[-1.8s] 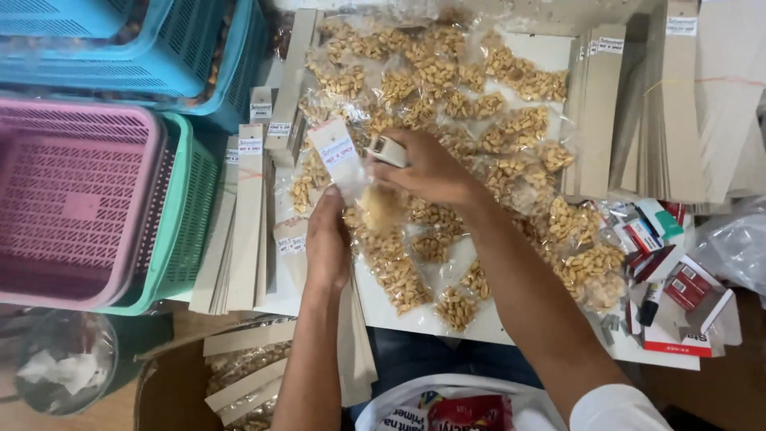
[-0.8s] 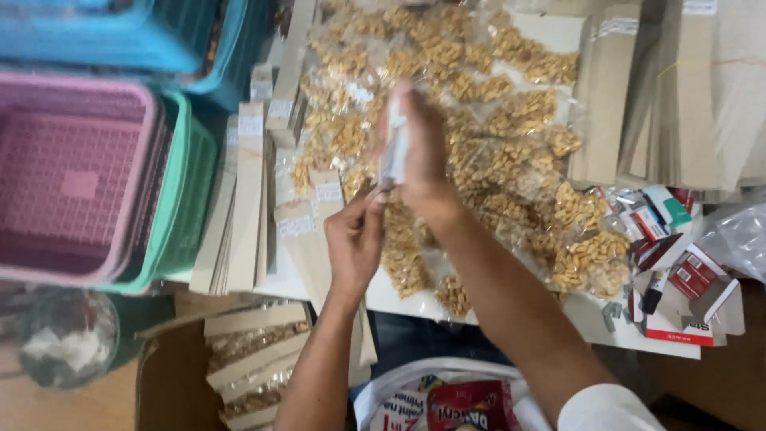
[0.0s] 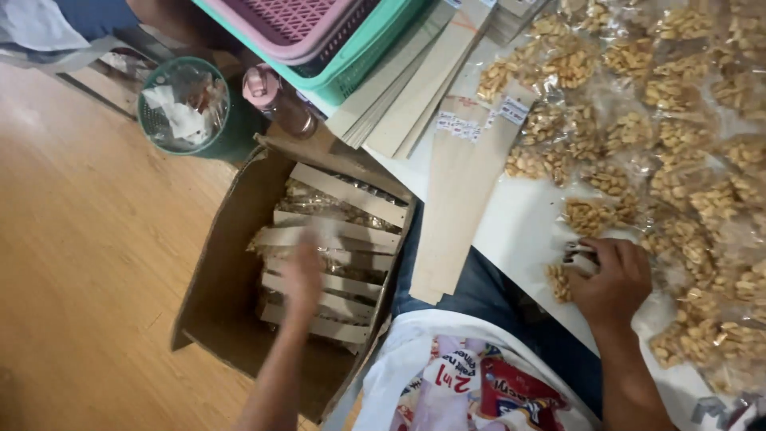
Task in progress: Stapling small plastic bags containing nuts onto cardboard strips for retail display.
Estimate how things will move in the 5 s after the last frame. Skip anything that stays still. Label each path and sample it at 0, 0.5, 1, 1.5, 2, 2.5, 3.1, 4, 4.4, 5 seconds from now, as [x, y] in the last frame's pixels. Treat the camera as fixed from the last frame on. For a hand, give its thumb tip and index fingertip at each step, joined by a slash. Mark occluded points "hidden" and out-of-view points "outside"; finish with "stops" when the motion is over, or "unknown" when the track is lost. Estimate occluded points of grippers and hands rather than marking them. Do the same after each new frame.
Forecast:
small white stapler: [580, 259] [591, 242] [597, 236] [602, 238] [607, 236] [615, 236] [639, 255] [566, 320] [697, 250] outside
labelled cardboard strip: [476, 192] [476, 192] [476, 192] [476, 192] [476, 192] [476, 192] [476, 192] [476, 169] [706, 33] outside
small bag of nuts: [559, 283] [559, 283] [559, 283] [559, 283] [559, 283] [559, 283] [562, 278] [568, 272] [609, 256] [680, 233]
left hand: [315, 244]/[324, 250] [357, 281]/[354, 270] [287, 283]/[271, 248] [295, 278]/[297, 241] [312, 287]/[327, 249] [334, 290]/[345, 252] [364, 254]/[355, 234] [442, 244]/[437, 239] [591, 206]/[597, 216] [704, 206]/[709, 207]
right hand: [584, 260]/[583, 241] [595, 246]/[597, 229] [602, 238]/[601, 221] [605, 236]/[604, 221] [614, 238]/[611, 218] [612, 225]/[611, 219] [626, 248]/[644, 240] [576, 292]/[575, 302] [688, 256]/[689, 235] [754, 199]/outside

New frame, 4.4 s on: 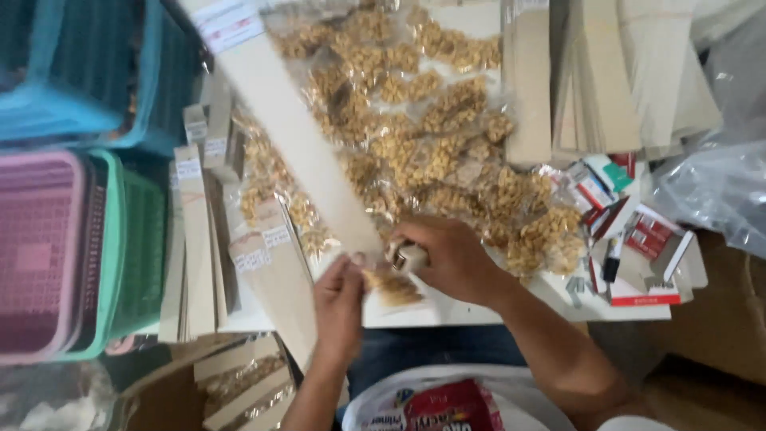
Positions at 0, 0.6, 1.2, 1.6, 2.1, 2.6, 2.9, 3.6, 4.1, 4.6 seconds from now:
small white stapler: [409, 255] [424, 194] [457, 187] [462, 157] [424, 193] [414, 159] [449, 194] [403, 205] [400, 178] [382, 303]
labelled cardboard strip: [299, 132] [322, 104] [346, 121] [332, 109] [345, 114] [352, 116] [397, 166] [341, 131] [358, 163] [332, 172]
small bag of nuts: [393, 286] [397, 249] [405, 241] [393, 228] [387, 240] [397, 239] [402, 259] [391, 260] [394, 259] [390, 268]
small bag of nuts: hidden hidden hidden [448, 198] [417, 234] [407, 239] [402, 242] [389, 249] [394, 250] [389, 258]
left hand: [350, 267]/[363, 266] [381, 232]/[387, 227] [387, 242]/[380, 226] [374, 214]/[379, 206] [371, 214]/[384, 210] [377, 227]/[390, 247] [379, 246]/[394, 257] [365, 223]/[381, 219] [370, 239]/[382, 257] [336, 219]/[361, 218]
right hand: [411, 261]/[395, 252] [391, 213]/[395, 189] [459, 191]/[443, 156] [471, 172]/[475, 144] [408, 206]/[415, 193] [399, 157]/[398, 179] [427, 185]/[440, 197] [388, 219]/[395, 202] [380, 187]/[384, 195] [367, 270]/[377, 272]

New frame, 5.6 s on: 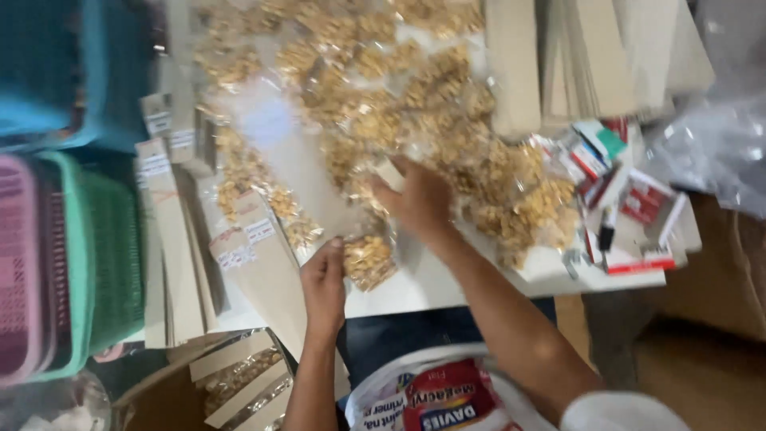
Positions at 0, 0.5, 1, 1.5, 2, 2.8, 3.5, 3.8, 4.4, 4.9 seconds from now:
small white stapler: [389, 175] [366, 275] [329, 167] [306, 175] [306, 197] [368, 175] [348, 224] [343, 220] [311, 172] [307, 188]
labelled cardboard strip: [309, 180] [290, 178] [280, 185] [246, 203] [252, 196] [261, 215] [278, 205] [280, 202] [290, 214] [276, 212]
small bag of nuts: [373, 271] [366, 270] [359, 270] [347, 277] [341, 278] [367, 273] [363, 285] [361, 286] [382, 280] [365, 285]
small bag of nuts: [369, 259] [360, 259] [351, 260] [336, 267] [331, 267] [354, 264] [352, 273] [352, 275] [369, 270] [353, 275]
left hand: [335, 243]/[344, 267] [310, 232]/[329, 240] [306, 242]/[331, 254] [279, 248]/[294, 243] [260, 234]/[285, 216] [281, 244]/[284, 238] [293, 223]/[304, 223] [291, 220]/[307, 234] [293, 244]/[312, 236] [263, 230]/[273, 211]
right hand: [367, 177]/[379, 174] [346, 253]/[353, 252] [305, 164]/[309, 168] [308, 176]/[306, 156] [294, 219]/[312, 205] [387, 193]/[360, 172] [326, 230]/[323, 212] [328, 223]/[320, 204] [301, 197]/[299, 174] [301, 203]/[303, 191]

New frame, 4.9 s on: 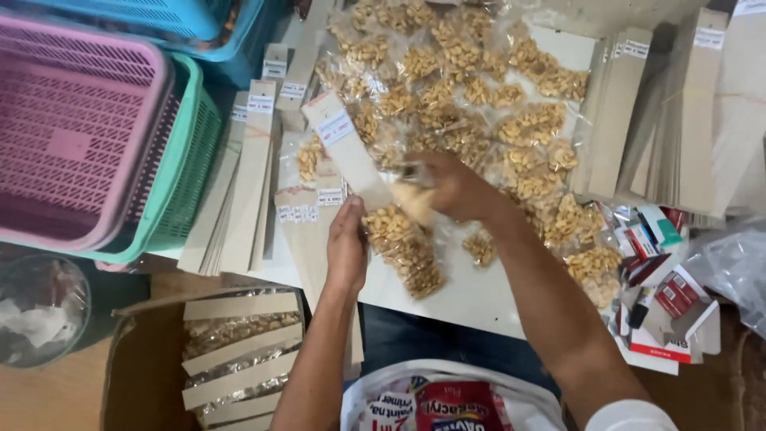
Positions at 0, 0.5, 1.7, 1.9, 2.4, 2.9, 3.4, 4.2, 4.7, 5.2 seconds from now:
small white stapler: [413, 175] [407, 129] [403, 123] [389, 116] [393, 110] [393, 137] [368, 127] [431, 237] [438, 232] [512, 243]
labelled cardboard strip: [369, 186] [388, 188] [384, 191] [381, 190] [347, 205] [359, 202] [371, 203] [124, 403] outside [272, 368]
small bag of nuts: [424, 281] [426, 279] [435, 284] [433, 283] [433, 285] [436, 286] [437, 290] [306, 331] hidden hidden
left hand: [355, 196]/[362, 184] [385, 207]/[398, 220] [371, 196]/[385, 219] [376, 207]/[386, 230] [327, 194]/[319, 194] [337, 191]/[332, 184] [347, 191]/[367, 206] [97, 411]/[123, 410] outside [286, 370]/[281, 353]
right hand: [403, 185]/[406, 176] [391, 116]/[377, 149] [375, 124]/[371, 135] [371, 108]/[356, 138] [365, 127]/[374, 116] [364, 149]/[367, 141] [345, 137]/[351, 137] [435, 211]/[427, 221] [432, 213]/[429, 222] [487, 243]/[488, 238]

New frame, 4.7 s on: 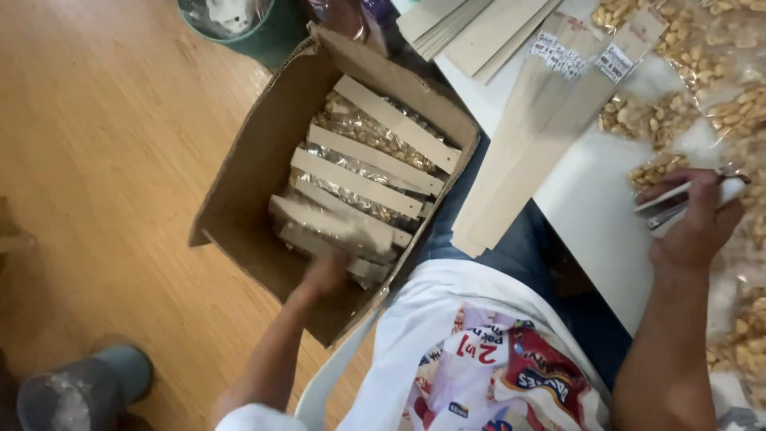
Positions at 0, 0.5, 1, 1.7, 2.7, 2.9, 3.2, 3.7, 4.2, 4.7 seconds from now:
small white stapler: [676, 201] outside [758, 266] [615, 246] [680, 303] [725, 284] [630, 256] [678, 282] [726, 212] outside
labelled cardboard strip: [333, 227] [433, 191] stops
labelled cardboard strip: [563, 126] [563, 126] [563, 126] [558, 149] outside outside [712, 2] outside outside outside
small bag of nuts: hidden [637, 179] [637, 179] [661, 191] [671, 246] [671, 246] [658, 235] [696, 237] [672, 215] [708, 217]
left hand: [345, 280]/[344, 270] [427, 205]/[431, 188] [494, 226]/[485, 179] [481, 204]/[465, 218] [609, 174]/[604, 183] [604, 168]/[606, 177] [594, 170]/[602, 168] [610, 166]/[613, 171] [668, 155]/[677, 183] [700, 185]/[705, 186]
right hand: [702, 176]/[673, 183] [753, 257]/[755, 253] [750, 261]/outside [630, 245]/[648, 218] [702, 277]/[693, 282] [712, 271]/[728, 267] [634, 260]/[659, 247] [682, 278]/[702, 255] [719, 212]/[744, 203] [757, 171]/outside

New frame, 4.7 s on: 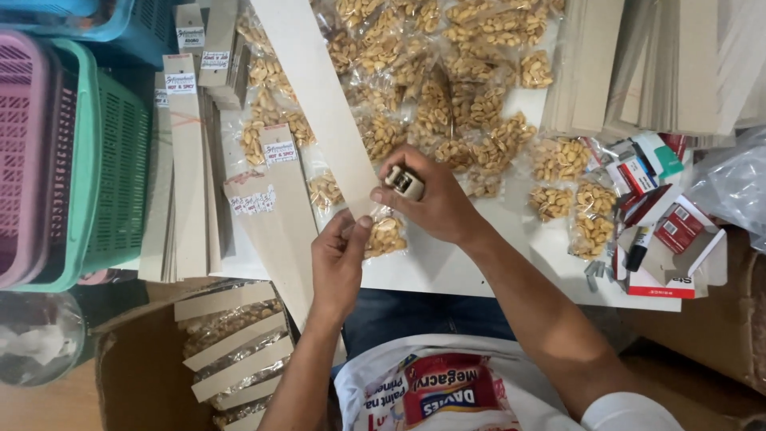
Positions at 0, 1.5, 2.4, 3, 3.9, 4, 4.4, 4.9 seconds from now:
small white stapler: [405, 183] [394, 198] [368, 177] [370, 254] [371, 153] [370, 152] [378, 121] [465, 107]
labelled cardboard strip: [326, 102] [304, 115] [253, 126] [297, 94] [291, 93] [269, 91] [322, 96] [298, 117]
small bag of nuts: [383, 237] [379, 249] [355, 231] [358, 226] [364, 216] [366, 216] [376, 226] [377, 232]
left hand: [366, 219]/[372, 215] [313, 214]/[356, 203] [328, 211]/[328, 201] [333, 188]/[345, 200] [338, 174]/[359, 190] [336, 178]/[355, 197] [361, 200]/[374, 211] [339, 198]/[335, 191]
right hand: [373, 194]/[378, 175] [380, 211]/[386, 202] [357, 158]/[363, 144] [346, 231]/[352, 225] [350, 170]/[357, 148] [350, 168]/[357, 148] [351, 109]/[338, 134] [434, 124]/[444, 120]

